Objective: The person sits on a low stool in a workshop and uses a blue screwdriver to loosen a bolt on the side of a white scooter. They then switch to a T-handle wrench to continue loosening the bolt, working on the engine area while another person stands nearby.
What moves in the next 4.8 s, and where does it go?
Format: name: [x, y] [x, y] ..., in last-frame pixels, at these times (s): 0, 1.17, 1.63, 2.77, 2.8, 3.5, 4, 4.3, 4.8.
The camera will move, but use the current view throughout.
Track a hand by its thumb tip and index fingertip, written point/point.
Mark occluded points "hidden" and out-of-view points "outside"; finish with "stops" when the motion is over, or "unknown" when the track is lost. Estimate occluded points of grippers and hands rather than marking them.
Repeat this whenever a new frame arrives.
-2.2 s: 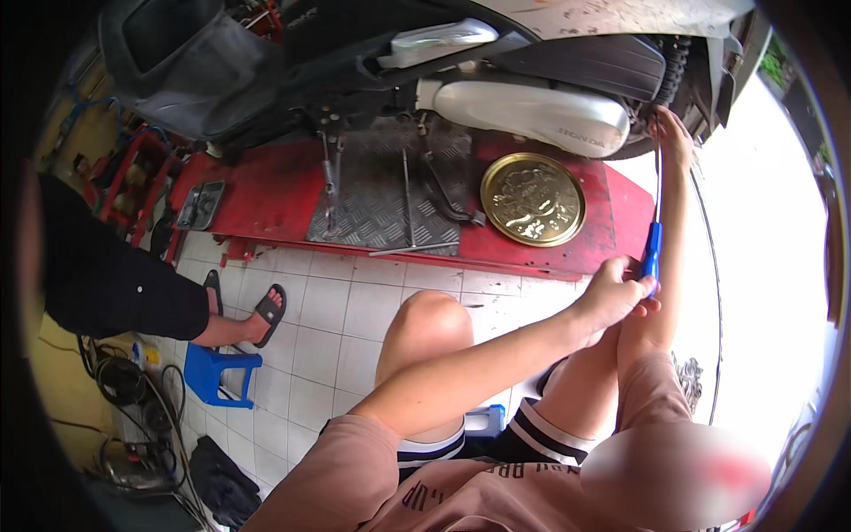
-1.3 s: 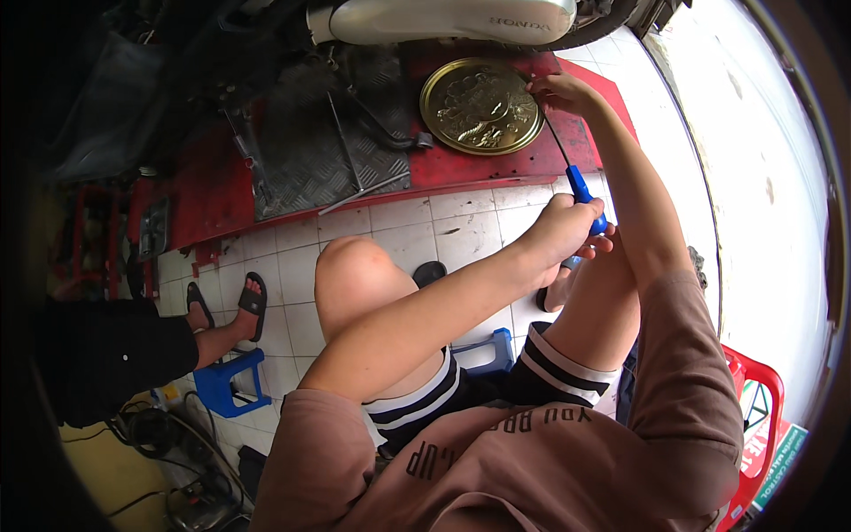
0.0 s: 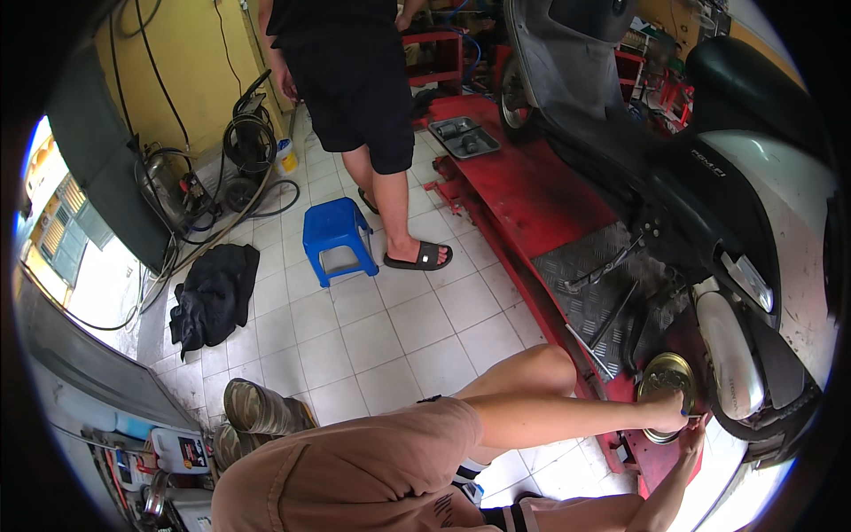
blue-handled screwdriver: [686, 414] hidden [660, 414] [666, 399] [667, 399] [690, 452] [698, 461] [717, 458] [695, 471]
left hand: [681, 416]/[664, 414] [654, 450]/[653, 444] [655, 425]/[642, 418] [660, 405]/[638, 399] [661, 405]/[639, 399] [666, 475]/[679, 448] [690, 445]/[694, 431] [722, 420]/[725, 408] [715, 435]/[712, 430]
right hand: [706, 413]/[701, 412] [672, 417]/[669, 417] [661, 429]/[660, 429] [655, 429]/[654, 434] [656, 430]/[655, 435] [687, 444]/[677, 443] [693, 457]/[685, 466] [708, 463]/[698, 462] [698, 476]/[686, 471]

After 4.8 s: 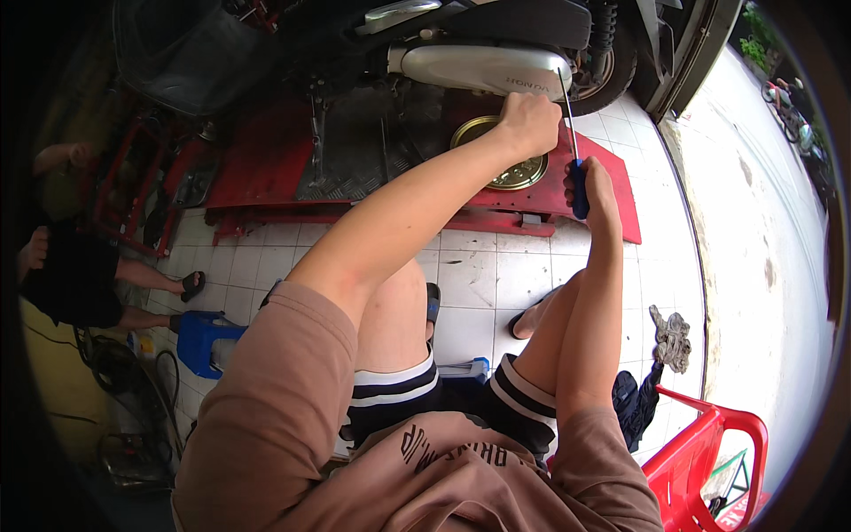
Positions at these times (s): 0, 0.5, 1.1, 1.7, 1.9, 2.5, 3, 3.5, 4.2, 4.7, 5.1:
blue-handled screwdriver: [576, 162] [537, 132] [535, 128] [544, 121] [544, 120] [548, 123] [553, 103] [551, 104] [545, 103] stops
left hand: [551, 124]/[544, 124] [527, 113]/[535, 126] [533, 107]/[538, 118] [536, 108]/[541, 124] [546, 105]/[550, 126] [559, 109]/[553, 123] [562, 103]/[569, 111] [557, 107]/[569, 115] [551, 107]/[562, 115] [547, 110]/[565, 113] [541, 109]/[556, 112]
right hand: [585, 162]/[568, 171] [536, 140]/[535, 126] [535, 137]/[538, 123] [548, 132]/[548, 121] [544, 122]/[553, 116] [547, 136]/[548, 120] [559, 136]/[580, 138] [556, 143]/[580, 140] [552, 152]/[568, 133] [545, 154]/[570, 135] [541, 155]/[567, 134]

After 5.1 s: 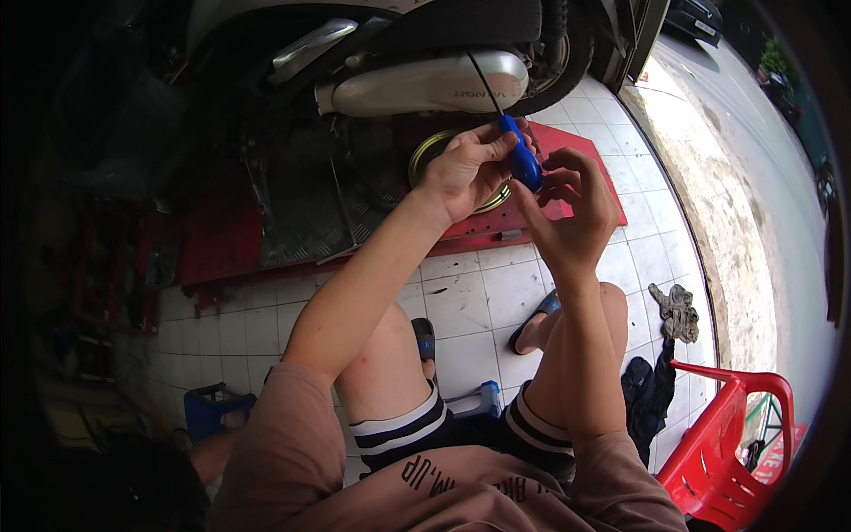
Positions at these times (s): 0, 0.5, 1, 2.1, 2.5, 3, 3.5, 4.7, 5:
right hand: [519, 185]/[547, 156] [517, 185]/[543, 155] [517, 195]/[534, 152] [517, 190]/[533, 171] [518, 186]/[551, 156] [525, 188]/[548, 155] [514, 191]/[543, 158] [537, 195]/[519, 161] [528, 197]/[534, 146]

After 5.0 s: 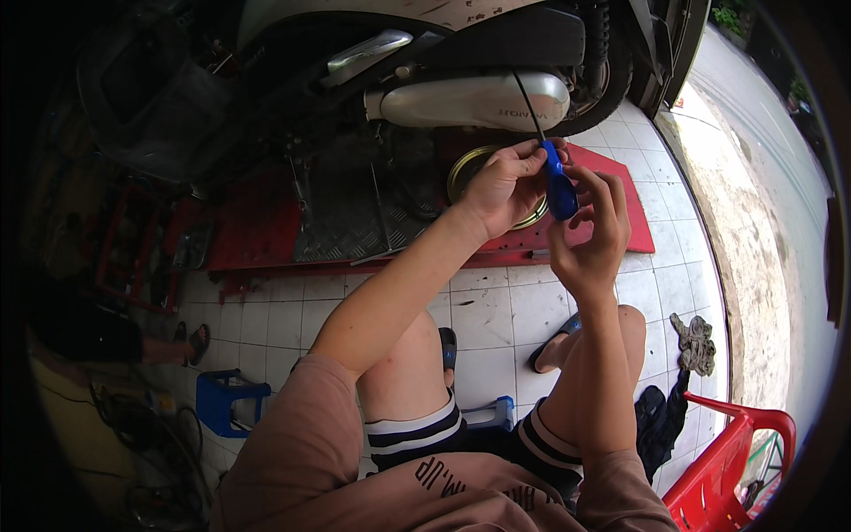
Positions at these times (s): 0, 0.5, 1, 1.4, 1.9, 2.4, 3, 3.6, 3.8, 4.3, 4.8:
blue-handled screwdriver: [548, 149] [551, 154] [547, 147] [551, 149] [551, 150] [551, 151] [554, 158] [558, 166] [558, 165] [563, 171] [610, 210]
left hand: [542, 147]/[563, 143] [545, 146]/[563, 145] [545, 156]/[563, 137] [551, 154]/[565, 149] [553, 159]/[561, 149] [554, 155]/[564, 152] [553, 149]/[563, 147] [526, 91]/[497, 68] [527, 85]/[505, 64] [529, 86]/[519, 72] [500, 119]/[496, 121]
right hand: [564, 218]/[573, 170] [562, 212]/[566, 180] [556, 217]/[579, 180] [557, 217]/[553, 180] [555, 208]/[559, 182] [552, 208]/[571, 178] [541, 202]/[568, 181] [577, 187]/[560, 170] [574, 186]/[564, 166] [570, 203]/[575, 171] [634, 232]/[617, 213]

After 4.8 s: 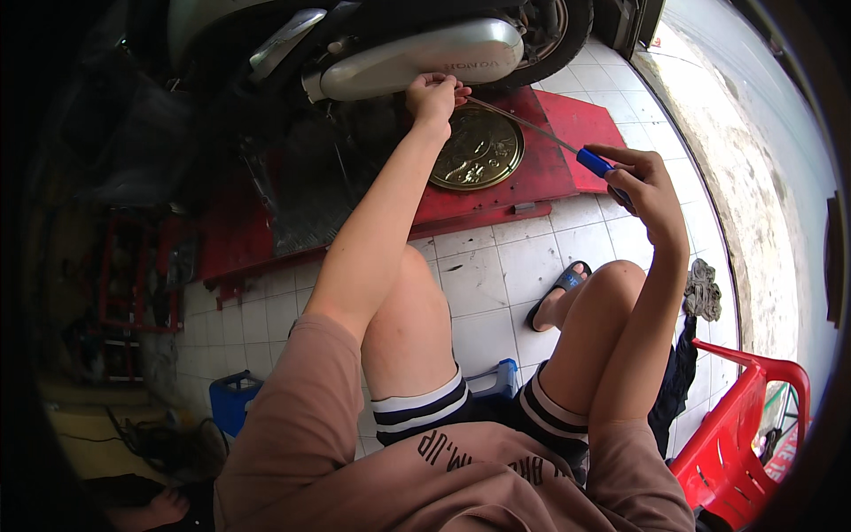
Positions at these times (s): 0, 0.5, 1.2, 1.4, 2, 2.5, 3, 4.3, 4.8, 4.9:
blue-handled screwdriver: [580, 154] [564, 156] [500, 111] [473, 113] [463, 123] [456, 122] [446, 122] [375, 105] stops
left hand: [452, 75]/[449, 78] [460, 162]/[460, 158] [454, 99]/[463, 106] [421, 81]/[440, 86] [429, 79]/[438, 77] [427, 79]/[434, 73] [420, 76]/[430, 74] [418, 177]/[381, 173] [373, 142]/[393, 175] [372, 143]/[399, 171]
right hand: [610, 176]/[589, 156] [595, 168]/[575, 154] [529, 134]/[513, 107] [499, 136]/[483, 112] [475, 146]/[462, 125] [467, 143]/[456, 121] [454, 149]/[442, 124] [407, 102]/[389, 116] [393, 101]/[362, 98] [394, 101]/[363, 96]

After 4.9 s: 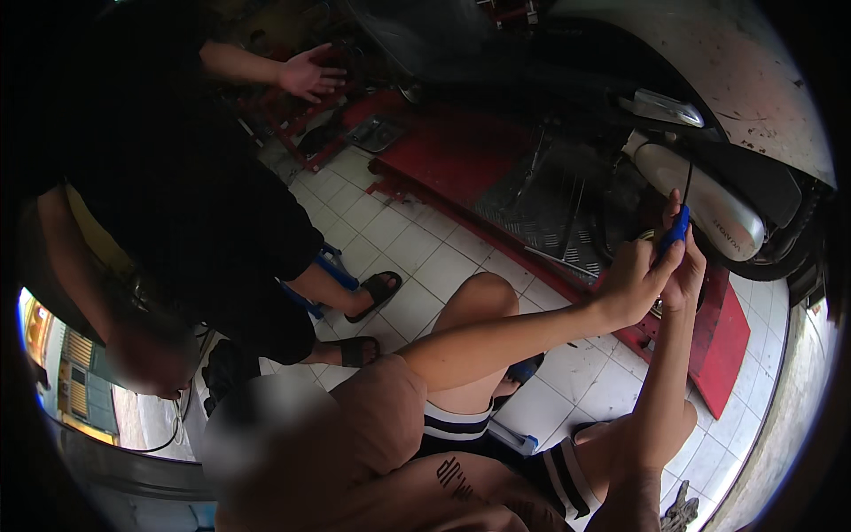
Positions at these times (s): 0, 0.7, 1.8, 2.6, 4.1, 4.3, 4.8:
blue-handled screwdriver: [683, 213] [658, 211] [656, 210] [655, 210] [661, 212] stops
left hand: [680, 247]/[666, 271] [636, 229]/[655, 262] [637, 226]/[635, 257] [649, 238]/[635, 260] [646, 238]/[639, 276] [654, 248]/[638, 263] [648, 243]/[653, 265]
right hand: [689, 223]/[670, 194] [672, 223]/[649, 198] [659, 219]/[644, 203] [659, 209]/[640, 202] [668, 210]/[652, 209] [666, 212]/[645, 208] [670, 218]/[648, 203]

